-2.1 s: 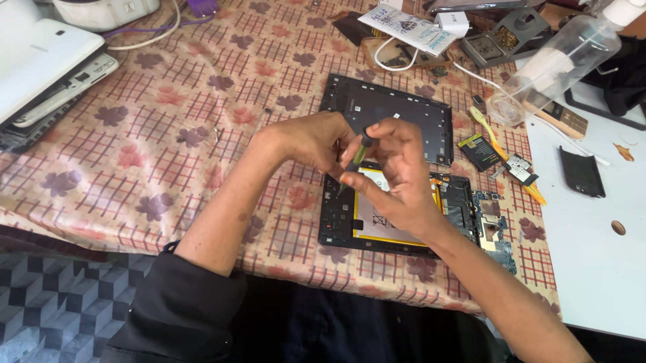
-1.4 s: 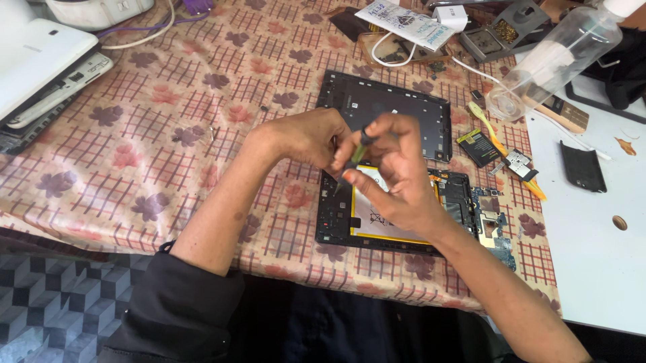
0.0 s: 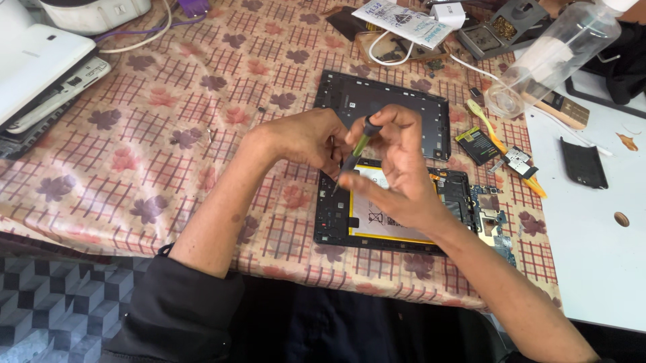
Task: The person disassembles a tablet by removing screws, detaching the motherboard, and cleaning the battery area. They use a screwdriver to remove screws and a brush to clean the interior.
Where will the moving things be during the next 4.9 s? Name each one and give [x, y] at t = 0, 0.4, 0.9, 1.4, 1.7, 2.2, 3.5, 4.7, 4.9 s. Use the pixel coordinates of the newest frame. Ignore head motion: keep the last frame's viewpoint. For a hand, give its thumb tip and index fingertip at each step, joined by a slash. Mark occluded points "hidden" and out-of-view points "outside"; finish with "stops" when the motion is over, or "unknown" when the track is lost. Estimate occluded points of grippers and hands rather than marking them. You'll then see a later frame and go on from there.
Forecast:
black and green screwdriver: [353, 157] [356, 159] [359, 150] [385, 121] [402, 109] [451, 81] [339, 180] [348, 166] [348, 163]
left hand: [333, 176]/[333, 162] [332, 168]/[328, 162] [323, 196]/[333, 183] [327, 194]/[323, 188] [317, 193]/[327, 178] [379, 146]/[373, 138] [344, 156]/[358, 144] [337, 167]/[343, 157] [337, 169]/[343, 157]
right hand: [349, 169]/[378, 126] [344, 183]/[370, 122] [360, 158]/[385, 109] [379, 133]/[415, 88] [394, 113]/[438, 73] [462, 80]/[490, 51] [328, 198]/[358, 148] [334, 182]/[369, 135] [332, 179]/[369, 133]

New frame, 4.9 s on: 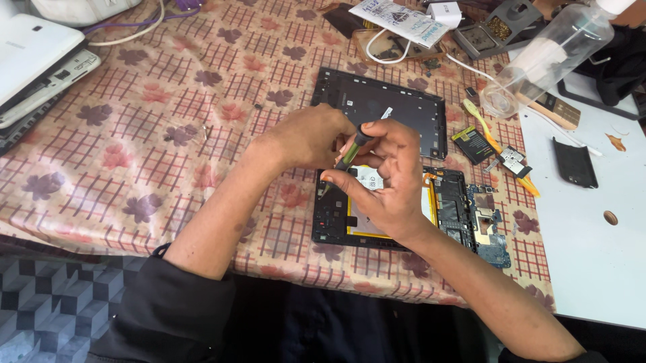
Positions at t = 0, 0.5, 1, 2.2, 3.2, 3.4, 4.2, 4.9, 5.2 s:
black and green screwdriver: [345, 161] [345, 161] [345, 163] [337, 164] [334, 166] [340, 165] [337, 162] [401, 117] [416, 106]
left hand: [334, 167]/[339, 154] [334, 167]/[339, 154] [334, 166]/[340, 155] [320, 168]/[322, 150] [311, 187]/[315, 165] [312, 187]/[307, 162] [299, 198]/[304, 191] [318, 196]/[312, 183] [294, 199]/[302, 181]
right hand: [328, 177]/[367, 130] [329, 177]/[369, 130] [329, 179]/[366, 133] [336, 181]/[355, 134] [330, 196]/[355, 137] [333, 184]/[358, 134] [333, 176]/[355, 133] [399, 123]/[447, 85] [409, 112]/[464, 79]

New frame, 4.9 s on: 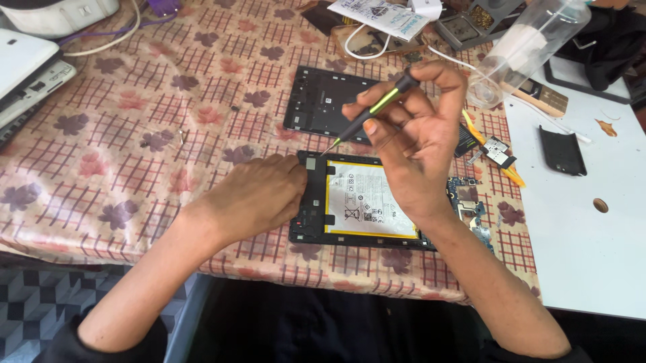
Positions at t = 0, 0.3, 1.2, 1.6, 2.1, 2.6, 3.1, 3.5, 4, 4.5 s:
black and green screwdriver: [367, 115] [382, 103] [336, 137] [340, 133] [336, 137] [331, 147] [309, 161] stops
left hand: [297, 199]/[291, 185] [273, 203]/[281, 184] [273, 202]/[278, 179] [281, 202]/[281, 189] [292, 197]/[287, 186] [291, 178]/[288, 167] [290, 185]/[296, 176] [291, 182]/[296, 175] [291, 186]/[289, 174] [285, 195]/[294, 192]
right hand: [366, 121]/[410, 81] [376, 110]/[427, 73] [328, 130]/[362, 85] [334, 127]/[365, 88] [329, 134]/[361, 87] [318, 154]/[354, 100] [300, 172]/[321, 116] [300, 175]/[319, 121] [307, 179]/[315, 133] [308, 180]/[327, 134]

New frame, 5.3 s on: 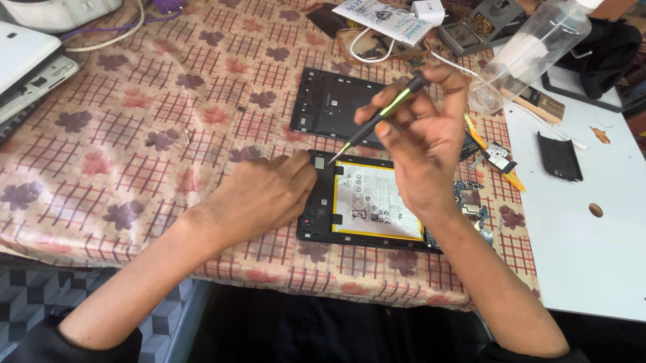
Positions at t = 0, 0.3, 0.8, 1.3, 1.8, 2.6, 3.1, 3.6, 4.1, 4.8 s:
black and green screwdriver: [378, 119] [404, 99] [423, 100] [397, 113] [328, 187] [328, 189] [327, 203] [330, 211] [332, 206] [328, 195]
left hand: [304, 194]/[299, 179] [320, 155]/[314, 146] [353, 113]/[355, 90] [299, 240]/[335, 149] [303, 222]/[319, 164] [303, 217]/[324, 164] [310, 210]/[336, 159] [320, 190]/[337, 158] [325, 186]/[334, 157] [314, 188]/[334, 155]
right hand: [379, 128]/[422, 80] [402, 107]/[455, 64] [421, 93]/[471, 50] [392, 105]/[436, 47] [318, 201]/[336, 144] [319, 208]/[338, 152] [315, 229]/[338, 173] [334, 230]/[343, 188] [339, 215]/[352, 179] [324, 216]/[333, 162]

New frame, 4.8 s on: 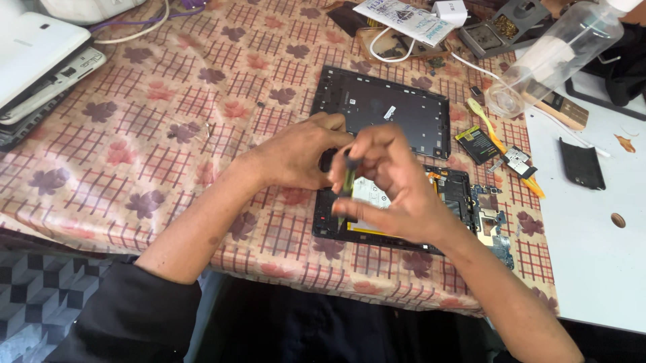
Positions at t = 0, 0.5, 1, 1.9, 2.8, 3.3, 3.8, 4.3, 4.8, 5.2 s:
black and green screwdriver: [346, 192] [348, 194] [353, 196] [402, 138] [428, 102] [435, 100] [435, 99] [437, 100] [421, 110] [410, 123]
left hand: [329, 185]/[350, 153] [328, 186]/[353, 151] [327, 215]/[337, 191] [330, 247]/[334, 219] [353, 176]/[360, 166] [359, 131]/[368, 126] [358, 126]/[368, 118] [376, 167]/[381, 141] [326, 236]/[366, 145] [328, 233]/[363, 133]
right hand: [340, 212]/[353, 159] [347, 215]/[355, 170] [355, 215]/[364, 165] [407, 144]/[449, 94] [434, 100]/[479, 54] [442, 101]/[481, 56] [443, 99]/[483, 56] [448, 97]/[485, 56] [432, 102]/[463, 53] [427, 95]/[439, 93]

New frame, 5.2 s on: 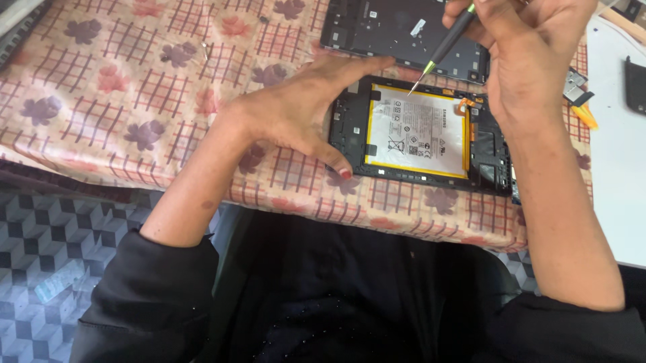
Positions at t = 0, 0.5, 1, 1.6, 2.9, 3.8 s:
black and green screwdriver: [449, 40] [452, 42] [450, 44] [452, 49] [469, 35] [499, 26]
black plastic inner cover plate: [349, 126] [349, 126] [349, 126] [352, 140] [344, 157] [317, 83]
left hand: [342, 178]/[388, 58] [348, 157]/[392, 42] [354, 147]/[389, 65] [358, 78]/[351, 78] [378, 83]/[358, 87] [346, 10]/[331, 16]

